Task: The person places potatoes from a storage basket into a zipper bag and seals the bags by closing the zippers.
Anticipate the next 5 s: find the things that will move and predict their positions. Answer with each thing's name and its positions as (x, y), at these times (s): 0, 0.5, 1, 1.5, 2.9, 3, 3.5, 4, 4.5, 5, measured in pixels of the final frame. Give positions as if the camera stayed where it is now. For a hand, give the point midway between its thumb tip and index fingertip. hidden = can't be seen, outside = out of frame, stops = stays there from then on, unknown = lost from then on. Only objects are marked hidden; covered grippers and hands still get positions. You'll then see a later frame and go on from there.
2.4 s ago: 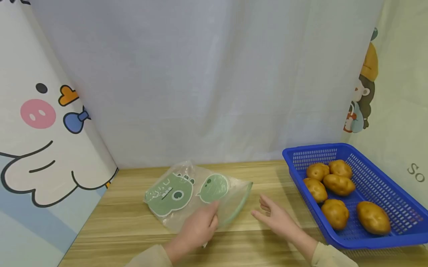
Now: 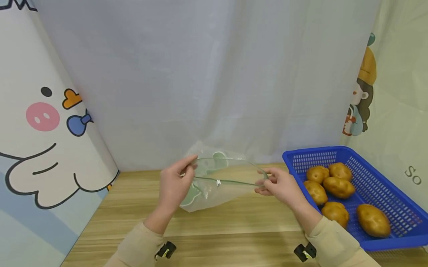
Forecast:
clear zipper bag with green cartoon print: (215, 180) (220, 177) (217, 187) stops
oblong brown potato: (339, 188) (339, 188) (339, 188) (339, 188) (339, 188) (339, 188) (337, 191) (338, 190) (335, 174) (313, 161)
left hand: (193, 159) (204, 162) (210, 169) stops
right hand: (255, 173) (254, 171) (262, 170) (297, 155) (324, 169) (324, 171) (320, 182) (324, 180) (320, 164) (302, 153)

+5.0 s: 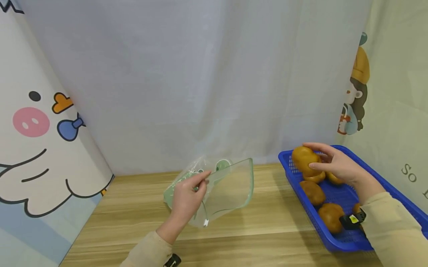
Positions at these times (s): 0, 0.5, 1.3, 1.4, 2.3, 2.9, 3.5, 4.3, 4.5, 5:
oblong brown potato: (307, 161) (276, 166) (234, 185) (232, 187) (212, 196) stops
right hand: (297, 153) (269, 160) (227, 181) (225, 184) (228, 188) (273, 171) (301, 157) (307, 169) (307, 174) (303, 180)

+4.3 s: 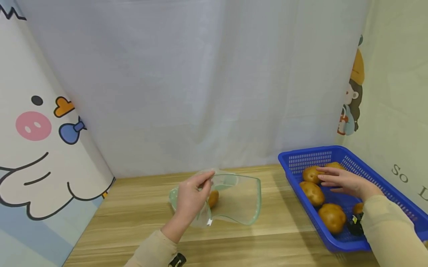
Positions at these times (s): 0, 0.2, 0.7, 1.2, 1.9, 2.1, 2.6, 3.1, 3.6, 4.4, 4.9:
lumpy brown potato: (312, 194) (312, 194) (312, 194) (311, 195) (313, 194) (313, 191) (311, 171) (292, 169) (261, 176) (235, 191) (228, 195)
right hand: (308, 171) (308, 175) (304, 181) (302, 184) (302, 184) (303, 181) (302, 163) (285, 161) (258, 168) (229, 188) (222, 194)

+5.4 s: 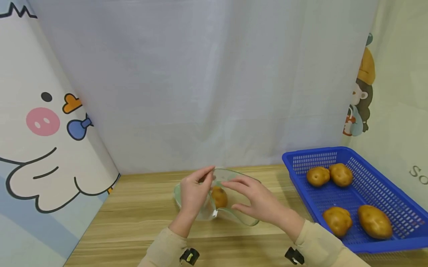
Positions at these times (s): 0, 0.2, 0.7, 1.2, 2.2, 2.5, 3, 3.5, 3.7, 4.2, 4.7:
smooth oval brown potato: (318, 177) (318, 177) (318, 177) (318, 177) (318, 177) (318, 177) (317, 176) (312, 179) (308, 178) (308, 181) (313, 181)
right hand: (224, 192) (231, 190) (271, 175) (296, 169) (312, 160) (310, 162) (305, 167) (303, 169) (302, 169) (297, 174) (297, 173)

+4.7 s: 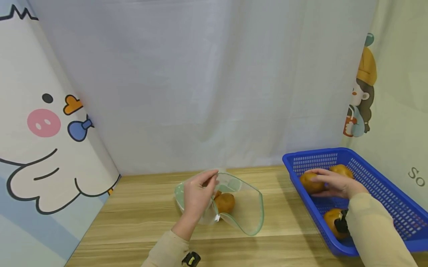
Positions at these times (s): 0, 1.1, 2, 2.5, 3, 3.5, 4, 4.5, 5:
smooth oval brown potato: (313, 182) (285, 174) (239, 190) (234, 190) (232, 213) stops
right hand: (297, 174) (280, 167) (234, 194) (230, 196) (229, 195) (247, 191) (287, 180) (317, 181) (337, 190)

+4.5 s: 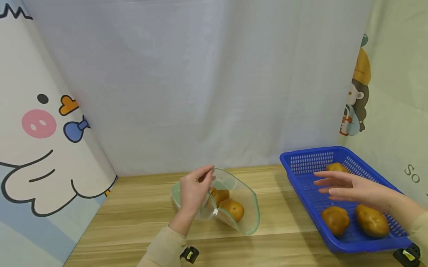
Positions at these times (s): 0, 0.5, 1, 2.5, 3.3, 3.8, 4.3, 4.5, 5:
plump brown potato: (335, 220) (335, 220) (336, 222) hidden (288, 193) (253, 191) (233, 191) (228, 190) (221, 191)
right hand: (314, 179) (333, 188) (329, 197) unknown

